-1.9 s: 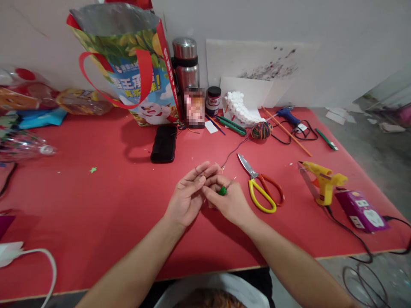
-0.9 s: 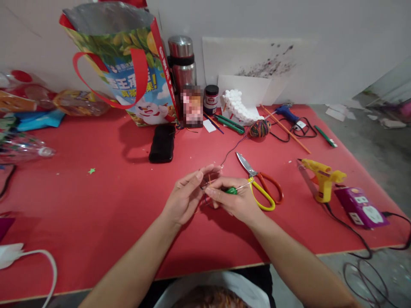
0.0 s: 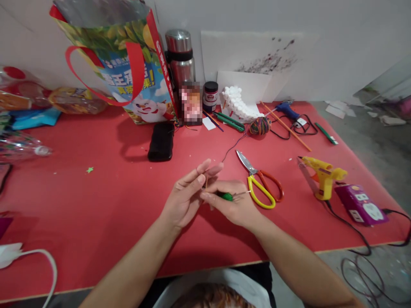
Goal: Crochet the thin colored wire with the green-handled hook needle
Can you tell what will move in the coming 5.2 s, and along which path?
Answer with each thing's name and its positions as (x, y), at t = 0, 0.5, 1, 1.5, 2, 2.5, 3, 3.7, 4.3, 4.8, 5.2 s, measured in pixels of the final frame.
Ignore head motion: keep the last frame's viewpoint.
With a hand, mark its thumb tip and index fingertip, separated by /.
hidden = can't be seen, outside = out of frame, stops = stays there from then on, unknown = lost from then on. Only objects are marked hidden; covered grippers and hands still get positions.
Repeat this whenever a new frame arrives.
green-handled crochet hook: (226, 196) (241, 186) (238, 180) (237, 185) (247, 190) (222, 193) (225, 194) (220, 203) stops
thin multicolored yarn strand: (207, 182) (203, 186) (205, 189) (208, 189) (208, 191) (203, 183) (201, 180) (204, 182) (203, 179) (204, 180) (199, 181)
left hand: (206, 177)/(209, 162) (197, 172)/(197, 158) (197, 175)/(194, 160) (200, 177)/(197, 162) (209, 186)/(213, 173) (204, 173)/(203, 161) (200, 169)/(209, 162) (208, 175)/(213, 167) (207, 177)/(212, 168) (206, 181)/(217, 168) (204, 174)/(206, 165)
right hand: (203, 194)/(206, 204) (213, 183)/(211, 185) (216, 181)/(216, 185) (220, 182)/(210, 178) (229, 205)/(228, 201) (199, 192)/(200, 190) (201, 190)/(204, 198) (201, 198)/(200, 206) stops

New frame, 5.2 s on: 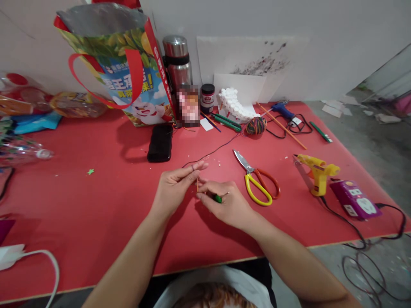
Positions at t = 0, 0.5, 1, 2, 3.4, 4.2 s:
green-handled crochet hook: (217, 198) (218, 197) (248, 178) (241, 180) (242, 180) (237, 186)
left hand: (201, 172)/(203, 164) (199, 171)/(202, 162) (204, 177)/(206, 163) (205, 180)/(210, 166) (208, 182)/(214, 170) (200, 179)/(207, 163)
right hand: (200, 195)/(198, 201) (201, 194)/(198, 199) (279, 158)/(246, 177) (226, 176)/(223, 180) (228, 176)/(229, 185) (222, 183)/(218, 180)

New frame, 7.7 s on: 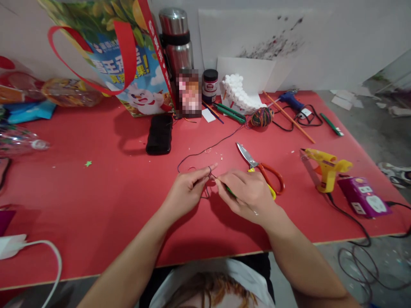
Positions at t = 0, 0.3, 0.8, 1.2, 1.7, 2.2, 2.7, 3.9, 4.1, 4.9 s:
green-handled crochet hook: (229, 191) (233, 186) (239, 181) (240, 178) (242, 170) (234, 180) (235, 195) (240, 182) (240, 182) (246, 184)
thin multicolored yarn strand: (210, 175) (211, 175) (210, 173) (211, 175) (201, 171) (198, 173) (197, 172) (198, 172) (197, 171) (202, 172)
left hand: (210, 178)/(217, 166) (207, 179)/(219, 165) (206, 179)/(219, 164) (205, 181)/(220, 165) (206, 172)/(209, 153) (200, 174)/(209, 157) (199, 172)/(207, 155) (199, 173)/(207, 155) (197, 173)/(207, 156) (204, 174)/(208, 153)
right hand: (220, 183)/(220, 186) (222, 179)/(223, 186) (225, 174)/(225, 182) (226, 172)/(227, 181) (232, 164)/(228, 170) (226, 175)/(218, 170) (219, 190)/(206, 176) (232, 174)/(219, 168) (233, 174)/(219, 168) (236, 172)/(223, 178)

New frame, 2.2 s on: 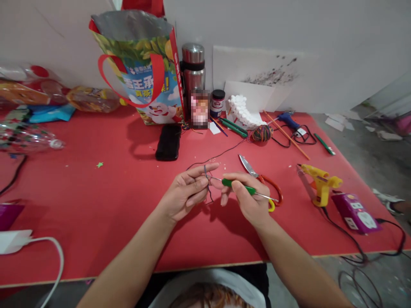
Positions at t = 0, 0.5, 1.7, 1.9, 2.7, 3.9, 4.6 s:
green-handled crochet hook: (240, 187) (241, 200) (245, 188) (245, 188) (250, 191) (254, 185) (191, 141)
thin multicolored yarn strand: (207, 179) (207, 178) (207, 178) (206, 177) (209, 178) (207, 178) (184, 173)
left hand: (209, 180)/(217, 165) (209, 178)/(216, 164) (208, 179)/(215, 163) (207, 179)/(215, 165) (212, 181)/(215, 162) (210, 180)/(216, 163) (182, 175)/(193, 158)
right hand: (233, 182)/(226, 177) (226, 195)/(216, 182) (238, 181)/(227, 175) (238, 181)/(227, 175) (241, 180)/(229, 185) (248, 174)/(236, 177) (187, 140)/(197, 128)

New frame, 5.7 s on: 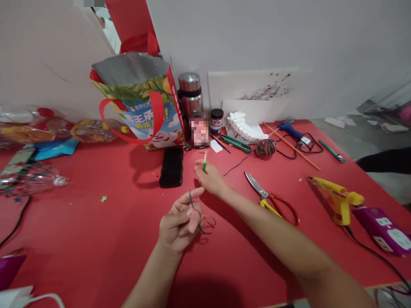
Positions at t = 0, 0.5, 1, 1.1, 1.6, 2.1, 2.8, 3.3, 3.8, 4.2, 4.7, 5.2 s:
green-handled crochet hook: hidden (252, 190) (252, 196) (246, 197) (233, 214) (263, 203) (261, 207) (258, 208) (258, 207) (257, 207) (258, 207) (261, 205)
thin multicolored yarn strand: (195, 210) (212, 202) (213, 204) (211, 201) (204, 202) (215, 201) (215, 205) (217, 205) (214, 206) (216, 206) (215, 207) (213, 202)
left hand: (191, 212)/(200, 191) (211, 205)/(220, 186) (213, 204)/(218, 185) (212, 203)/(216, 183) (204, 201)/(204, 177) (218, 203)/(217, 182) (218, 205)/(222, 186) (219, 208)/(222, 187) (219, 206)/(221, 188) (219, 206)/(223, 188) (218, 207)/(223, 189) (218, 204)/(218, 184)

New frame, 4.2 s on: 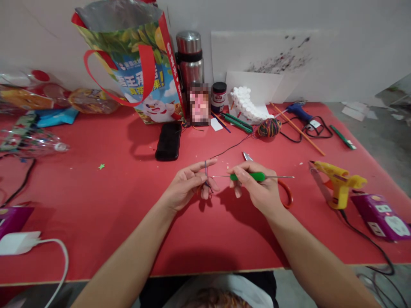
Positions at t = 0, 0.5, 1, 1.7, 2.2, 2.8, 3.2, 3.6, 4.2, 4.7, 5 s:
green-handled crochet hook: (248, 177) (249, 177) (252, 175) (222, 186) (254, 181) (244, 189) (246, 190) (246, 189) (246, 188) (235, 196) (236, 197)
thin multicolored yarn strand: (207, 176) (206, 177) (205, 173) (204, 172) (202, 171) (202, 170) (202, 170) (205, 171) (207, 172) (205, 175) (204, 171)
left hand: (210, 176)/(217, 161) (209, 176)/(217, 162) (208, 173)/(213, 157) (210, 170)/(206, 152) (205, 171)/(207, 151) (205, 173)/(206, 150) (205, 172)/(206, 149) (207, 176)/(209, 151) (209, 177)/(211, 153) (206, 176)/(214, 156) (207, 175)/(210, 152)
right hand: (236, 169)/(230, 175) (237, 169)/(230, 175) (241, 168)/(230, 165) (208, 191)/(209, 183) (248, 171)/(230, 172) (232, 176)/(217, 180) (236, 179)/(221, 180) (234, 177)/(222, 186) (232, 176)/(219, 182) (222, 190)/(213, 182) (223, 188)/(215, 182)

